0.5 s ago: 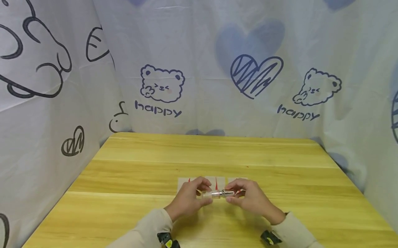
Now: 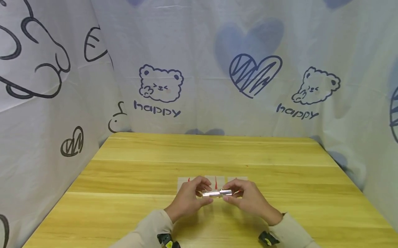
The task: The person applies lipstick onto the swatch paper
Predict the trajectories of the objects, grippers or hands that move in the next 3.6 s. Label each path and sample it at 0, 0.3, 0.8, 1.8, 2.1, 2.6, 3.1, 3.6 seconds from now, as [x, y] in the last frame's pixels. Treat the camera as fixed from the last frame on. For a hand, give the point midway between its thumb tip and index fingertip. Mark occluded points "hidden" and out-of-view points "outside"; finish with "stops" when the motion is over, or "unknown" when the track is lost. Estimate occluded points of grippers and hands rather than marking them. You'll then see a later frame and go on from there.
shiny metallic lipstick tube: [218, 194] [218, 193] [217, 194] [218, 195] [221, 192] [233, 182] [247, 176] [255, 178]
left hand: [210, 189] [210, 189] [211, 189] [215, 188] [215, 181] [201, 176] [190, 175] [187, 179]
right hand: [220, 190] [219, 189] [219, 190] [218, 195] [220, 192] [229, 180] [241, 175] [250, 178]

